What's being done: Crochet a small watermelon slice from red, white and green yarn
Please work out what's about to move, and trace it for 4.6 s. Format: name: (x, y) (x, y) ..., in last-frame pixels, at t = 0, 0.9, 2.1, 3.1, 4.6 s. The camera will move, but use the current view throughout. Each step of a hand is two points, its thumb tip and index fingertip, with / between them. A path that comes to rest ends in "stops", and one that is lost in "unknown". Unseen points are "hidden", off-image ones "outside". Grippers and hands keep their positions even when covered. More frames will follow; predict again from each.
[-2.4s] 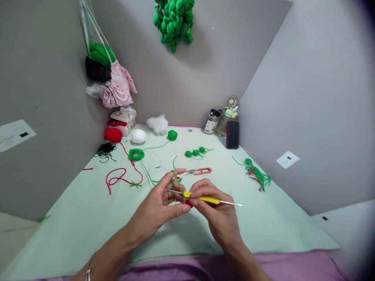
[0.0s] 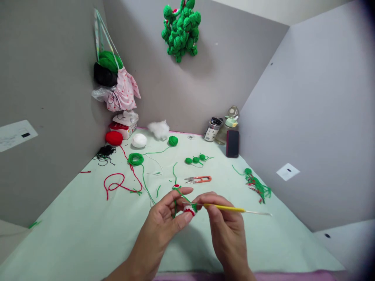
yellow-handled crochet hook: (226, 208) (222, 209) (236, 215) (222, 208) (233, 218)
left hand: (194, 209)/(191, 190) (195, 206)/(191, 185) (187, 200)/(186, 184) (190, 202)/(186, 182) (188, 204)/(187, 188)
right hand: (209, 204)/(200, 201) (204, 205)/(198, 202) (212, 207)/(200, 207) (203, 204)/(194, 205) (211, 210)/(198, 212)

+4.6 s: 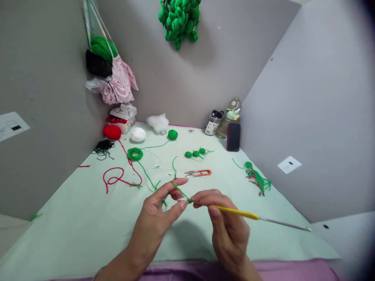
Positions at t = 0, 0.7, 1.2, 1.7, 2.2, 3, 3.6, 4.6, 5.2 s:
yellow-handled crochet hook: (234, 212) (225, 189) (231, 230) (210, 249) (213, 235) (224, 191) (219, 243) (220, 204) (218, 230)
right hand: (211, 203)/(198, 205) (214, 188)/(203, 195) (204, 212)/(193, 213) (195, 209)/(184, 207) (194, 205)/(183, 202) (212, 190)/(201, 197) (195, 213)/(183, 207) (199, 197)/(191, 198) (194, 211)/(182, 204)

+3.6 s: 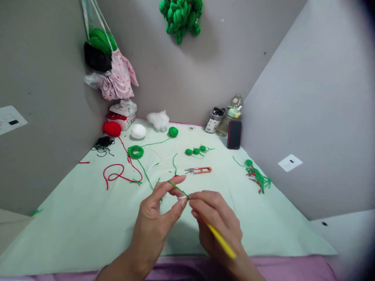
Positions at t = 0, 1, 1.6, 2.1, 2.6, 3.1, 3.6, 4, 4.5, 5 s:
yellow-handled crochet hook: (220, 239) (222, 201) (220, 227) (224, 202) (221, 200) (226, 210) (231, 198) (208, 230) (221, 193) (225, 188)
small red, white and green crochet piece: (184, 198) (188, 198) (182, 197) (185, 196) (186, 196) (180, 196) (182, 196) (182, 194) (186, 198) (202, 206)
green working yarn strand: (177, 188) (179, 186) (176, 186) (177, 186) (178, 186) (175, 186) (175, 184) (179, 182) (178, 186) (174, 203)
left hand: (187, 195)/(184, 179) (191, 196)/(188, 179) (186, 194)/(182, 176) (190, 193)/(187, 177) (188, 194)/(187, 179) (184, 193)/(183, 178) (184, 191)/(185, 177) (191, 192)/(189, 178) (190, 195)/(190, 187) (93, 143)/(127, 151)
right hand: (195, 210)/(184, 204) (200, 194)/(192, 195) (195, 207)/(183, 201) (196, 194)/(187, 194) (199, 193)/(191, 194) (201, 200)/(189, 200) (206, 194)/(197, 195) (192, 203)/(183, 195) (201, 191)/(194, 193) (214, 188)/(207, 193)

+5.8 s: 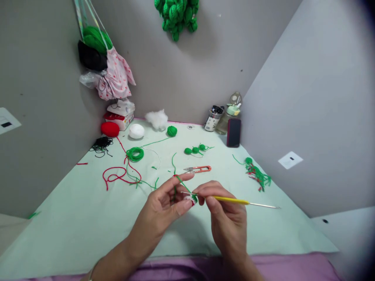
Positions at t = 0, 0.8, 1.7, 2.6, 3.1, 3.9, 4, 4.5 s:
yellow-handled crochet hook: (229, 200) (211, 248) (223, 202) (222, 186) (233, 211) (205, 244) (231, 214) (220, 218)
small red, white and green crochet piece: (192, 200) (183, 199) (188, 199) (184, 198) (181, 197) (186, 200) (182, 195) (187, 201)
green working yarn strand: (183, 183) (176, 186) (179, 186) (177, 186) (176, 186) (180, 185) (175, 183) (180, 186)
left hand: (194, 196)/(193, 175) (188, 196)/(184, 176) (190, 195)/(188, 176) (186, 193)/(186, 177) (184, 191)/(181, 173) (190, 193)/(185, 175) (187, 189)/(184, 174) (188, 189)/(188, 176)
right hand: (206, 194)/(199, 195) (193, 211)/(180, 205) (200, 194)/(191, 196) (210, 187)/(197, 191) (205, 202)/(194, 200) (194, 207)/(182, 201) (203, 201)/(192, 197) (201, 198)/(191, 194)

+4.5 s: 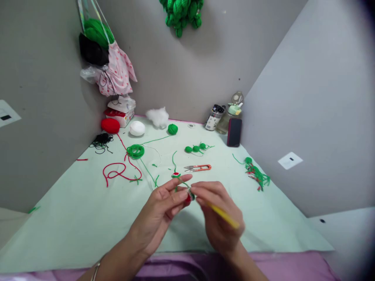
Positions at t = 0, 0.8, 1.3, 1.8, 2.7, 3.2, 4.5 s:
yellow-handled crochet hook: (223, 215) (225, 226) (227, 203) (223, 199) (231, 192) (233, 203) (227, 187)
small red, white and green crochet piece: (189, 197) (184, 193) (188, 195) (187, 194) (183, 193) (184, 192) (188, 196)
right hand: (203, 195)/(194, 191) (199, 205)/(188, 199) (198, 194)/(189, 193) (203, 190)/(195, 192) (209, 190)/(199, 190) (206, 193)/(198, 190) (213, 184)/(204, 185)

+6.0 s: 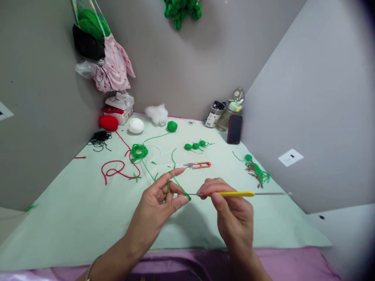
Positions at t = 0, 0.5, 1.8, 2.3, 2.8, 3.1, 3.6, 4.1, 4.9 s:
yellow-handled crochet hook: (234, 194) (233, 194) (229, 188) (226, 186) (229, 188) (229, 190) (227, 193) (230, 189) (226, 188)
left hand: (190, 192)/(183, 169) (192, 193)/(182, 168) (190, 195)/(185, 172) (193, 197)/(188, 174) (191, 197)/(187, 173) (192, 196)/(187, 174) (193, 199)/(188, 175) (192, 197)/(187, 174) (192, 196)/(189, 176)

